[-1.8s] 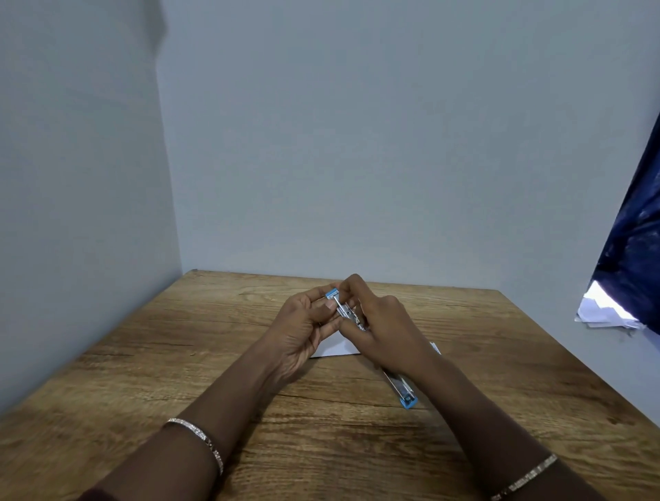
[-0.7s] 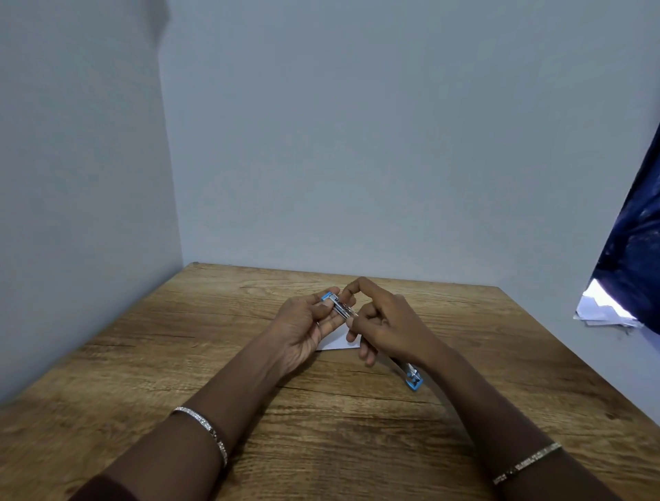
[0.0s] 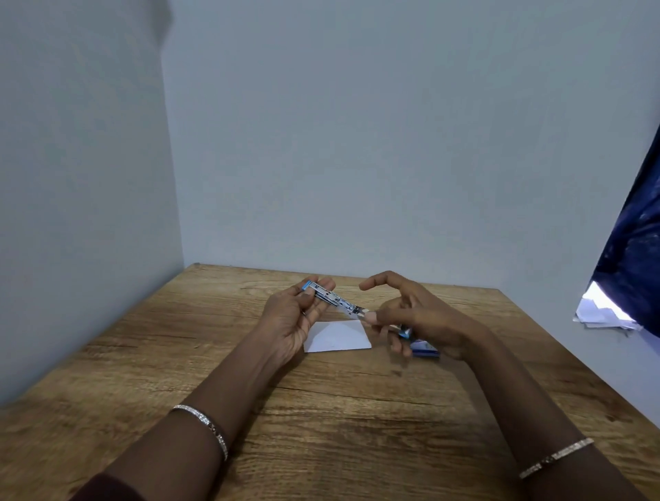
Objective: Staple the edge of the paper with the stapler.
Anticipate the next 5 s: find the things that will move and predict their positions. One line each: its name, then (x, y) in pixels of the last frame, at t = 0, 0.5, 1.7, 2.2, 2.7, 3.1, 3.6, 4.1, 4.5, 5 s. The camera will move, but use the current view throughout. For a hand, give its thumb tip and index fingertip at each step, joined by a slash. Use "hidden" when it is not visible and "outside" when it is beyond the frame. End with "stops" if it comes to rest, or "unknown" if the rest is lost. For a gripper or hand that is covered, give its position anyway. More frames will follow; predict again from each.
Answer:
small blue and silver stapler: (351, 309) (341, 307) (365, 308) (372, 321) (367, 322) (376, 311) (389, 303) (367, 314) (371, 314) (373, 307)
folded white paper: (337, 336) (337, 336) (337, 336) (338, 339) (339, 336) (341, 309) (340, 279) (344, 275) (349, 273) (345, 267)
left hand: (314, 295)/(323, 283) (324, 292)/(331, 283) (319, 287)/(312, 303) (325, 323)/(307, 336) (332, 341)/(312, 330) (335, 313)/(321, 313) (333, 297)/(330, 291) (341, 290)/(339, 281) (345, 289)/(342, 279) (342, 284)/(339, 274)
right hand: (366, 315)/(362, 287) (346, 308)/(348, 293) (356, 309)/(361, 315) (356, 340)/(380, 330) (352, 336)/(373, 326) (354, 323)/(364, 314) (356, 288)/(368, 298) (357, 293)/(342, 306) (359, 295)/(348, 307) (366, 286)/(351, 297)

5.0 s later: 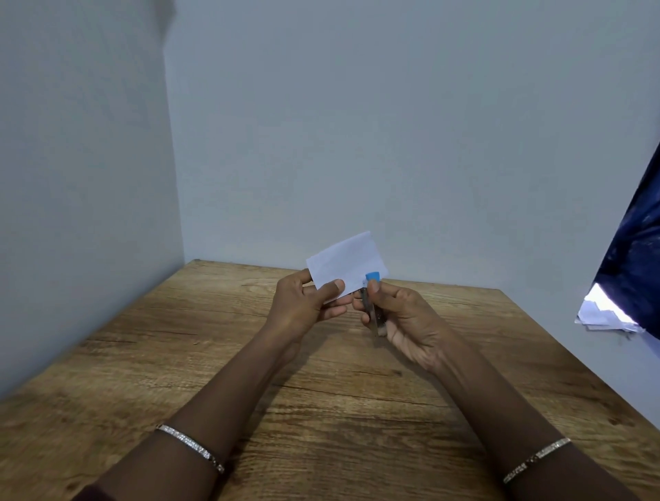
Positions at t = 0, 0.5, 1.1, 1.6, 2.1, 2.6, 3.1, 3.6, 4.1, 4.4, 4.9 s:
small blue and silver stapler: (374, 306) (376, 308) (378, 305) (385, 301) (391, 298) (381, 314) (377, 309) (378, 307) (383, 302) (377, 298) (396, 290)
folded white paper: (346, 264) (349, 267) (349, 266) (339, 264) (332, 267) (331, 270) (337, 269) (342, 272) (346, 268) (336, 258) (325, 262)
right hand: (367, 284)/(352, 295) (369, 288)/(355, 297) (367, 286)/(356, 298) (367, 273)/(364, 285) (360, 286)/(362, 288) (356, 291)/(349, 297) (362, 295)/(357, 290) (361, 296)/(358, 293) (364, 292)/(364, 286) (366, 278)/(357, 277) (393, 281)/(391, 304)

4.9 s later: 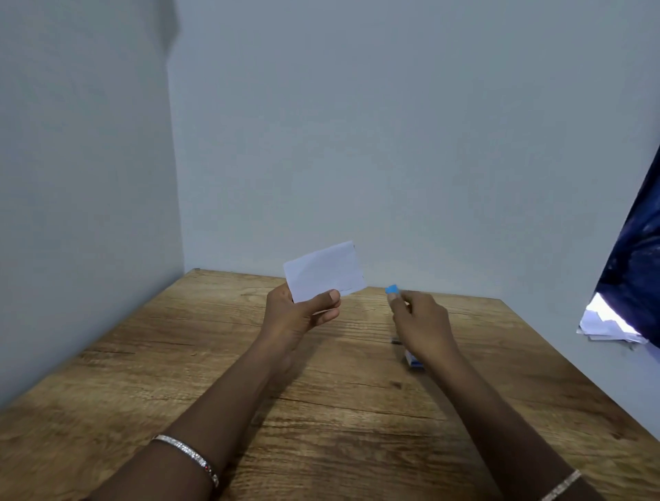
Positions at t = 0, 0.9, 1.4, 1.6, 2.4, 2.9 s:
small blue and silver stapler: (395, 302) (379, 352) stops
folded white paper: (325, 273) (331, 285) (346, 310) (340, 315) (341, 296) (314, 344)
left hand: (338, 295)/(330, 282) (332, 294)/(298, 263) (333, 280)/(331, 284) (349, 304)/(340, 294) (281, 270)/(295, 280) (288, 280)/(305, 294)
right hand: (393, 292)/(390, 315) (372, 308)/(381, 272) (362, 298)/(360, 293) (354, 303)/(362, 299) (356, 304)/(351, 295) (297, 363)/(320, 350)

